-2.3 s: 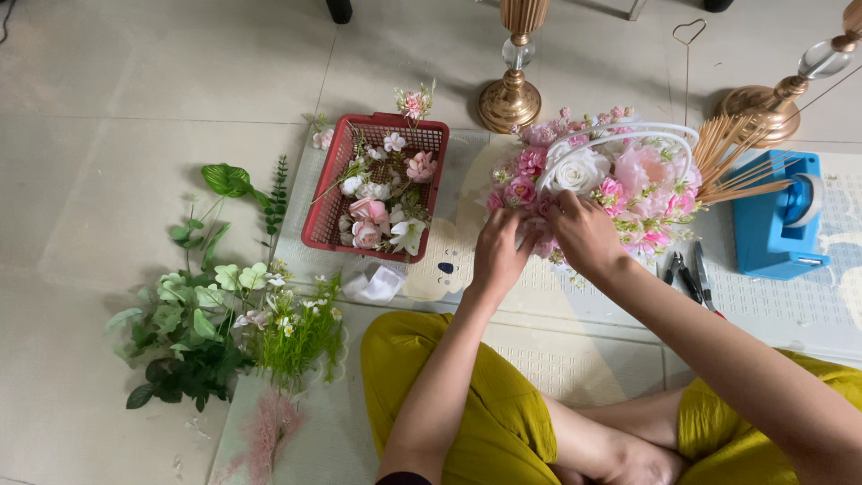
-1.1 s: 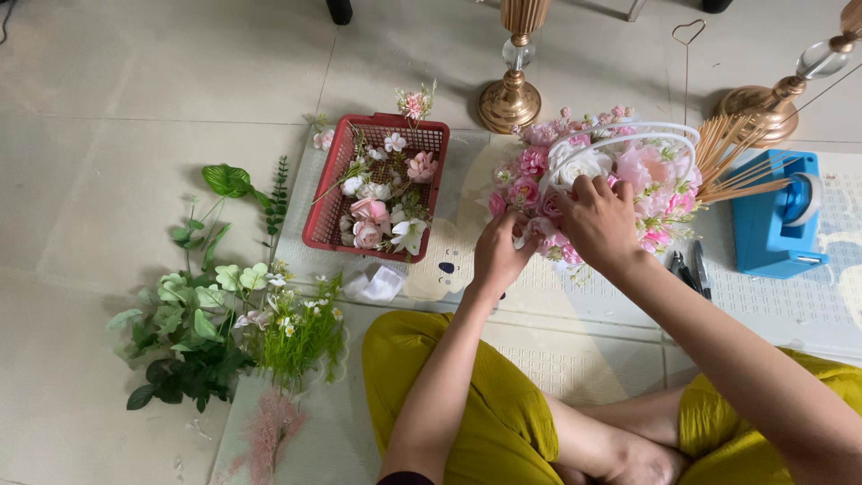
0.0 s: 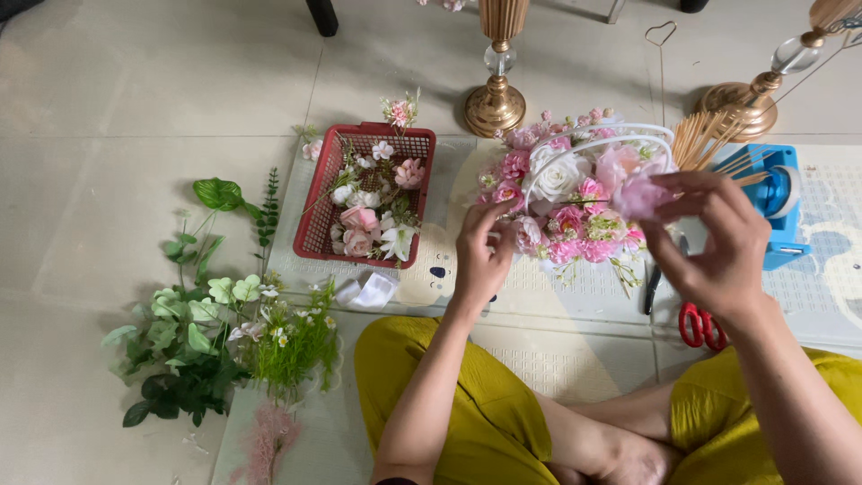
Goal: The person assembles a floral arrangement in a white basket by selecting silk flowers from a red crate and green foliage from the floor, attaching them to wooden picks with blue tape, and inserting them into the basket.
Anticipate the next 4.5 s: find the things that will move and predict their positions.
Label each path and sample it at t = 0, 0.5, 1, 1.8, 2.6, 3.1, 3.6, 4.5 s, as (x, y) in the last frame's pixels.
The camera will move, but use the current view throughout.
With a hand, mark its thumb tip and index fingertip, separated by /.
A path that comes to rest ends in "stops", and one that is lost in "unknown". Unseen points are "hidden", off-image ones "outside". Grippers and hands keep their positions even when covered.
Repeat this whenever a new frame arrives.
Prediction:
pale pink silk flower: (641, 197) (623, 351) (624, 340) (632, 327) (631, 326) (621, 317) stops
left hand: (512, 227)/(516, 200) (656, 301)/(667, 303) (657, 294)/(670, 296) (654, 270)/(667, 270) (654, 265)/(666, 257) (637, 260)/(649, 251) stops
right hand: (646, 214)/(658, 214) (711, 313)/(729, 268) (709, 224)/(704, 217) (794, 195)/(787, 193) (801, 210)/(798, 208) (752, 182)/(772, 163) (725, 189)/(696, 171) (720, 190)/(693, 182)

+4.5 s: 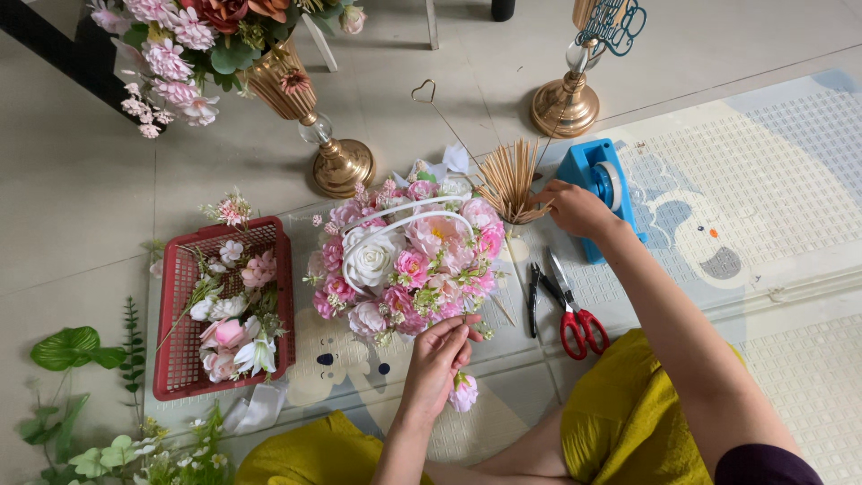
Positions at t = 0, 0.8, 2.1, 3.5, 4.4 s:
pale pink silk flower: (463, 392) (468, 397) (484, 417) (475, 415) (481, 422)
wooden pick: hidden (554, 193) (535, 306) (509, 307) (517, 310)
left hand: (466, 328)/(478, 316) (471, 332)/(483, 320) (506, 350)/(508, 348) (493, 345)/(502, 349) (500, 351)/(509, 354)
right hand: (554, 206)/(530, 203) (574, 187)/(571, 187) (512, 340)/(509, 339) (627, 222)/(622, 226) (628, 254)/(627, 263)

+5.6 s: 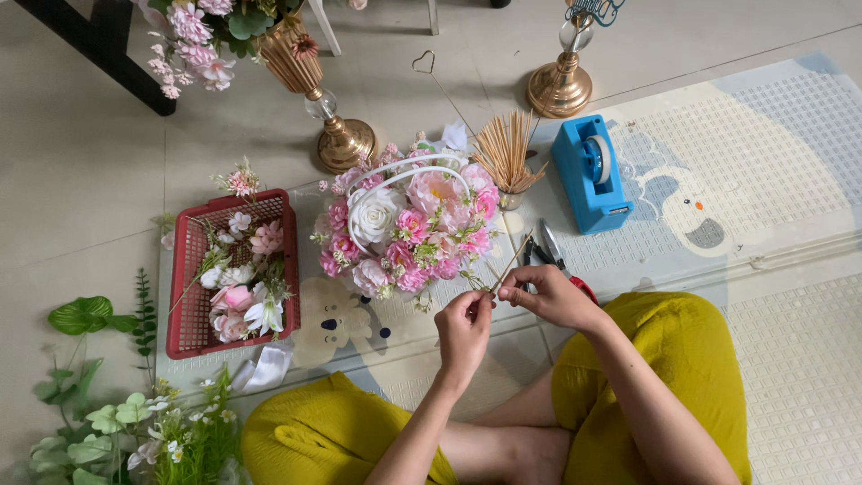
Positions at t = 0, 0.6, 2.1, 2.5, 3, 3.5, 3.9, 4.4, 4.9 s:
pale pink silk flower: hidden hidden (429, 338) (465, 380) (462, 380) (478, 382) (478, 392) (475, 392) (474, 372)
wooden pick: (510, 264) (513, 255) (531, 276) (526, 280) (522, 268) (523, 262) (525, 268) (527, 276) (525, 266)
left hand: (486, 295)/(493, 297) (488, 295)/(495, 297) (488, 302)/(495, 308) (499, 314)/(503, 322) (498, 305)/(505, 324) (500, 309)/(509, 319) (507, 318)/(516, 332) (506, 316)/(510, 330) (500, 310)/(506, 317)
right hand: (498, 293)/(502, 302) (497, 287)/(500, 297) (500, 296)/(504, 298) (501, 307)/(509, 313) (500, 300)/(504, 306) (499, 296)/(510, 310) (503, 311)/(512, 320) (507, 312)/(506, 317) (504, 302)/(513, 308)

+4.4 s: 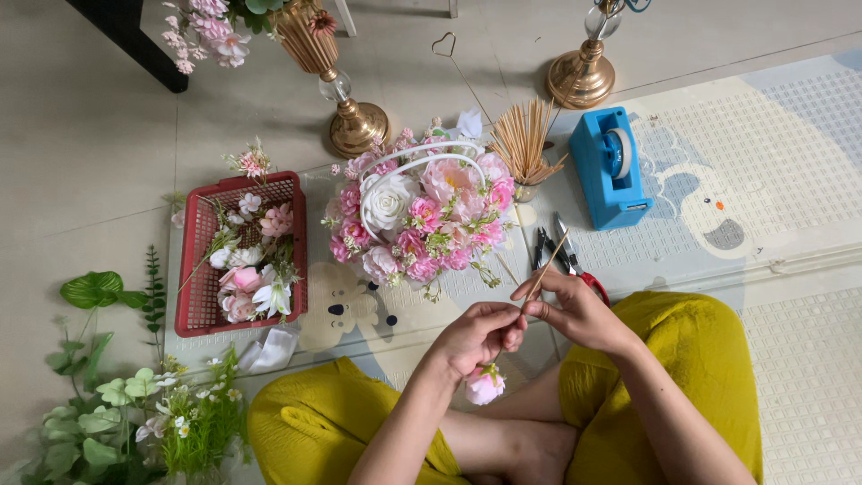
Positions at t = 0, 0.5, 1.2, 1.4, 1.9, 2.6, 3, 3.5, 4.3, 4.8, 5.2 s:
pale pink silk flower: (485, 385) (484, 365) (484, 381) (497, 366) (492, 347) (492, 343) (488, 354) (486, 349) hidden hidden hidden
wooden pick: (543, 271) (540, 260) (550, 259) (540, 257) (516, 251) (505, 243) (501, 248) (512, 249) (531, 255) (535, 265) (533, 265)
left hand: (519, 311)/(522, 324) (513, 303)/(518, 311) (520, 312)/(523, 318) (520, 307)/(523, 310) (506, 297)/(505, 291) (499, 290)/(499, 283) (495, 293)/(495, 286) (499, 296)/(500, 287) (500, 291)/(505, 288) (496, 289)/(501, 290) (491, 288)/(497, 282)
right hand: (522, 307)/(520, 311) (518, 296)/(526, 302) (522, 296)/(528, 300) (528, 284)/(523, 257) (653, 193)/(646, 191) (637, 214)/(634, 224) (639, 231)/(648, 237) (534, 293)/(529, 298) (505, 288)/(514, 291) (503, 294)/(499, 275) (503, 290)/(501, 292)

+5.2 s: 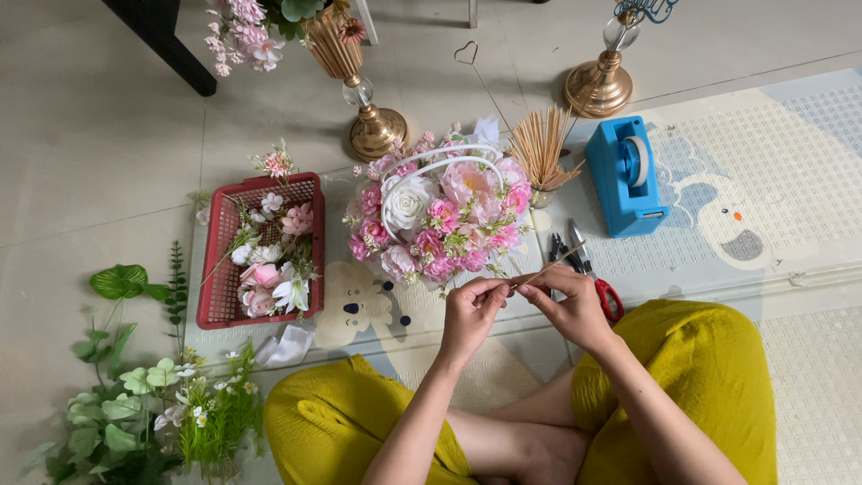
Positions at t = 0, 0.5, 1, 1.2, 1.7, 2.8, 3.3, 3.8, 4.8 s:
pale pink silk flower: hidden hidden (493, 361) (495, 362) (461, 333) hidden hidden (489, 364) hidden
left hand: (507, 287)/(513, 281) (511, 287)/(514, 283) (519, 301)/(519, 309) (519, 300)/(518, 312) (519, 295)/(517, 290) (519, 300)/(522, 306) (513, 296)/(516, 303) (515, 307)/(525, 317) (518, 305)/(517, 310)
right hand: (519, 288)/(517, 290) (524, 283)/(522, 285) (525, 303)/(519, 300) (522, 306)/(526, 306) (523, 290)/(524, 291) (524, 301)/(529, 303) (523, 297)/(525, 297) (521, 308)/(525, 308) (518, 292)/(524, 294)

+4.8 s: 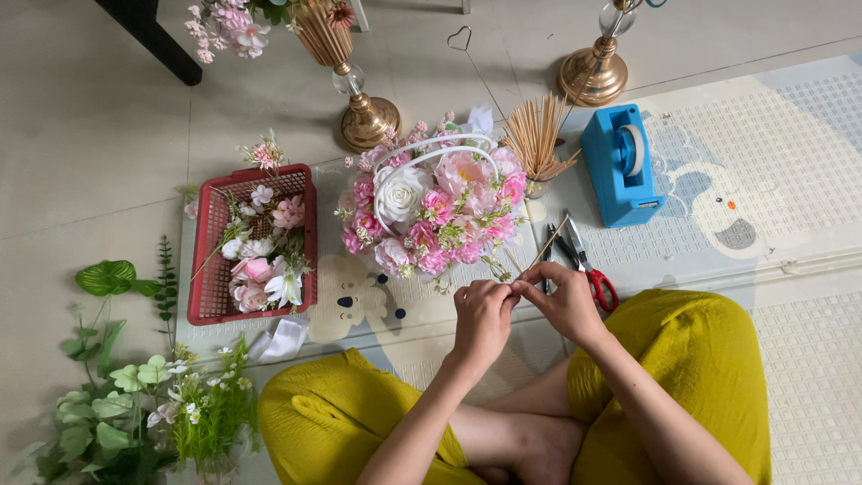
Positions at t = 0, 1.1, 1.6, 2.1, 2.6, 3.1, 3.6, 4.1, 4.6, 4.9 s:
pale pink silk flower: hidden hidden (511, 265) (551, 211) (598, 173) (665, 218) (593, 299) (513, 282) (460, 245) (456, 239)
wooden pick: (544, 248) hidden hidden (523, 270) (560, 217) (568, 227) (504, 271) hidden hidden hidden
white basket of pink flowers: (434, 199) (434, 199) (434, 199) (436, 203) (454, 208) stops
left hand: (514, 298)/(513, 303) (512, 300)/(521, 303) (529, 311)/(544, 309) (327, 241)/(346, 234) (388, 300)/(379, 276) (476, 273)/(455, 258) (470, 276)/(439, 239) (436, 265)/(431, 246) (439, 269)/(434, 263) (438, 269)/(430, 268)
right hand: (514, 285)/(520, 286) (528, 308)/(532, 310) (520, 317)/(525, 322) (528, 253)/(523, 238) (563, 207)/(562, 207) (590, 220)/(592, 226) (500, 272)/(503, 269) (472, 268)/(472, 270) (460, 261)/(468, 264) (462, 256)/(466, 260)

